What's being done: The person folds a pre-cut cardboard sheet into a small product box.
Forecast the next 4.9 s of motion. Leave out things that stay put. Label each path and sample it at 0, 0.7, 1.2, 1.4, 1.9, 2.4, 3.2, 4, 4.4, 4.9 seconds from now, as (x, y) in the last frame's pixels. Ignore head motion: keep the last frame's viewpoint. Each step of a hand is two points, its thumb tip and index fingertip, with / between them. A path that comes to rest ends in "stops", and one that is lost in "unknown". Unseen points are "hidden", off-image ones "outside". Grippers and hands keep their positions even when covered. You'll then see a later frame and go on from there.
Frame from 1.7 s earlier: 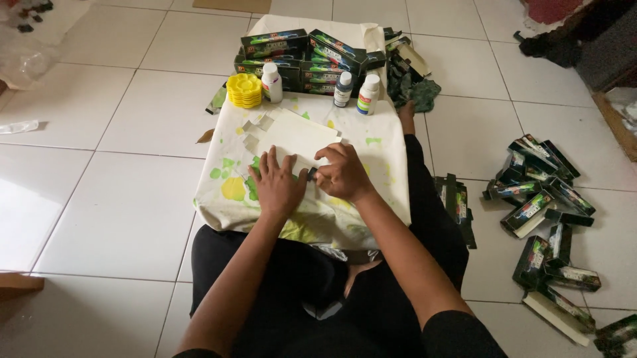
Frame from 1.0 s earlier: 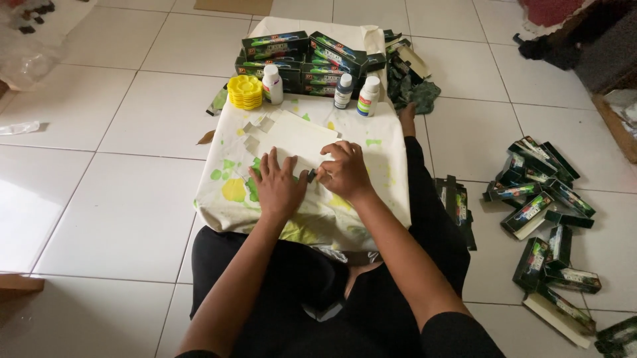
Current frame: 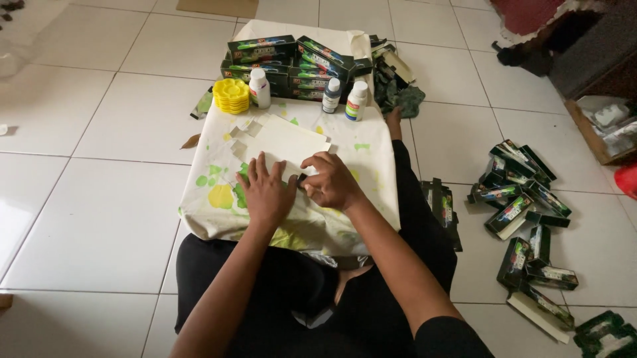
right hand: (304, 188)/(306, 189) (304, 183)/(306, 184) (308, 173)/(313, 176) (304, 187)/(307, 188) (304, 183)/(308, 184) (312, 170)/(316, 173) (307, 187)/(294, 164) (315, 171)/(310, 156) (305, 179)/(304, 172) (307, 178)/(302, 167)

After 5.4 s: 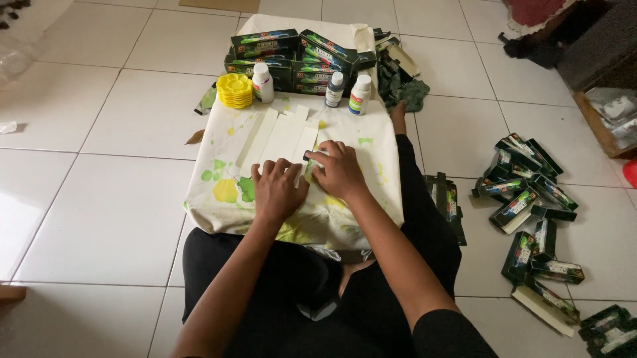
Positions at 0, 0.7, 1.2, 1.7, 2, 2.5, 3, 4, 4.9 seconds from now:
left hand: (298, 180)/(298, 168) (303, 185)/(305, 166) (307, 190)/(302, 157) (296, 169)/(297, 161) (296, 176)/(304, 167) (301, 177)/(310, 167) stops
right hand: (316, 169)/(306, 156) (318, 170)/(309, 157) (316, 169)/(307, 156) (317, 169)/(309, 161) (317, 167)/(309, 161) (320, 164)/(314, 163) stops

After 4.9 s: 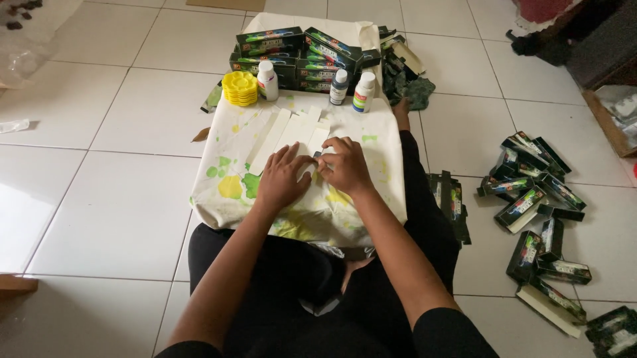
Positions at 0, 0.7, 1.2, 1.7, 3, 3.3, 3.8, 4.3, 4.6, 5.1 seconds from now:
left hand: (307, 175)/(312, 161) (306, 175)/(311, 162) (306, 176)/(310, 162) (306, 175)/(311, 163) (305, 174)/(311, 160) (306, 176)/(311, 159) (306, 177)/(311, 160) (304, 178)/(310, 160) (302, 182)/(302, 165) (311, 190)/(309, 161)
right hand: (320, 163)/(319, 163) (320, 161)/(323, 163) (327, 155)/(324, 153) (318, 161)/(321, 163) (322, 157)/(321, 156) (326, 156)/(323, 153) (319, 162)/(320, 163) (320, 162)/(309, 142) (323, 163)/(318, 159) (320, 166)/(315, 139)

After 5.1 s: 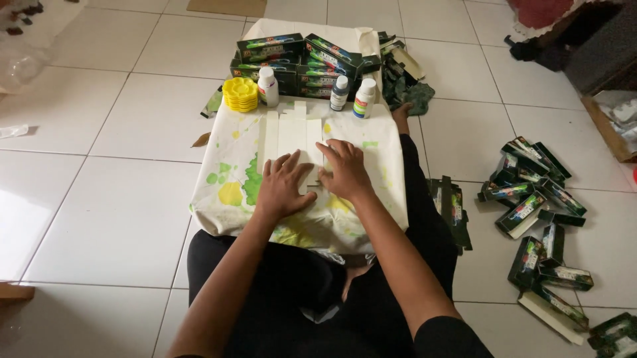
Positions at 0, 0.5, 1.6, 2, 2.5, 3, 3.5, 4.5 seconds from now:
pre-cut cardboard box sheet, white inside and dark printed outside: (294, 147) (287, 150) (277, 166) (281, 168) (279, 167) (279, 166) (279, 167) (301, 164)
left hand: (312, 195)/(310, 167) (309, 176)/(305, 167) (300, 180)/(305, 162) (301, 181)/(312, 168) (296, 174)/(309, 167) (299, 178)/(309, 165) (302, 179)/(312, 163) (309, 185)/(320, 185)
right hand: (321, 172)/(317, 145) (318, 180)/(311, 163) (322, 167)/(312, 155) (324, 167)/(321, 163) (321, 167)/(318, 169) (325, 167)/(318, 157) (327, 164)/(321, 156) (325, 219)/(325, 190)

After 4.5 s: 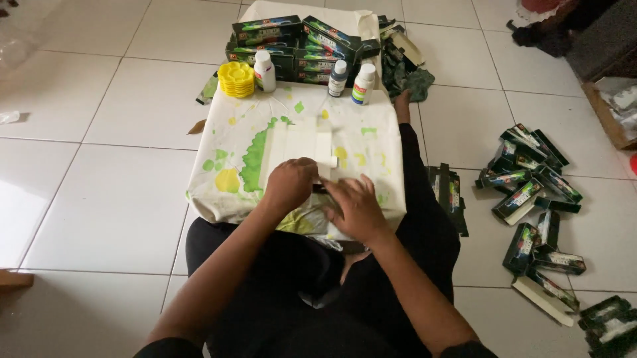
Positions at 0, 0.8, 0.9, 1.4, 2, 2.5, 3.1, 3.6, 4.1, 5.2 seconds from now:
pre-cut cardboard box sheet, white inside and dark printed outside: (299, 154) (322, 172) (326, 168) (344, 186) (342, 185) (342, 184) (341, 184) (343, 179) (341, 183) (332, 175)
left hand: (307, 175)/(319, 175) (339, 210)/(335, 190) (337, 212)/(331, 190) (318, 219)/(328, 204) (312, 223)/(330, 216) (319, 220)/(334, 209) (311, 222)/(327, 207) (318, 204)/(314, 197) (328, 208)/(327, 205) (332, 207)/(327, 204)
right hand: (323, 209)/(323, 180) (380, 207)/(365, 190) (372, 210)/(360, 196) (363, 220)/(354, 206) (355, 216)/(356, 214) (357, 223)/(351, 207) (349, 207)/(354, 210) (350, 217)/(357, 211) (352, 215)/(352, 214) (350, 213)/(346, 206)

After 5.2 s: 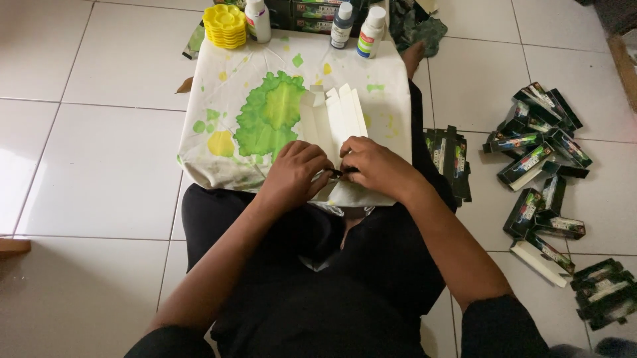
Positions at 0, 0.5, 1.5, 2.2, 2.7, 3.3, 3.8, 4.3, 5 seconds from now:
pre-cut cardboard box sheet, white inside and dark printed outside: (332, 137) (333, 137) (332, 142) (333, 140) (329, 140) (322, 139) (324, 150) (317, 135) (308, 143)
left hand: (332, 172)/(326, 170) (326, 171)/(326, 167) (328, 173)/(326, 169) (325, 173)/(322, 169) (282, 150)/(301, 124) (281, 150)/(275, 149) (284, 166)/(281, 161) (282, 153)/(276, 157) (297, 182)/(290, 179)
right hand: (351, 179)/(347, 172) (353, 179)/(349, 172) (348, 176)/(346, 172) (345, 173)/(345, 170) (343, 176)/(340, 175) (373, 150)/(359, 123) (354, 166)/(379, 141) (358, 146)/(379, 124) (343, 138)/(341, 113)

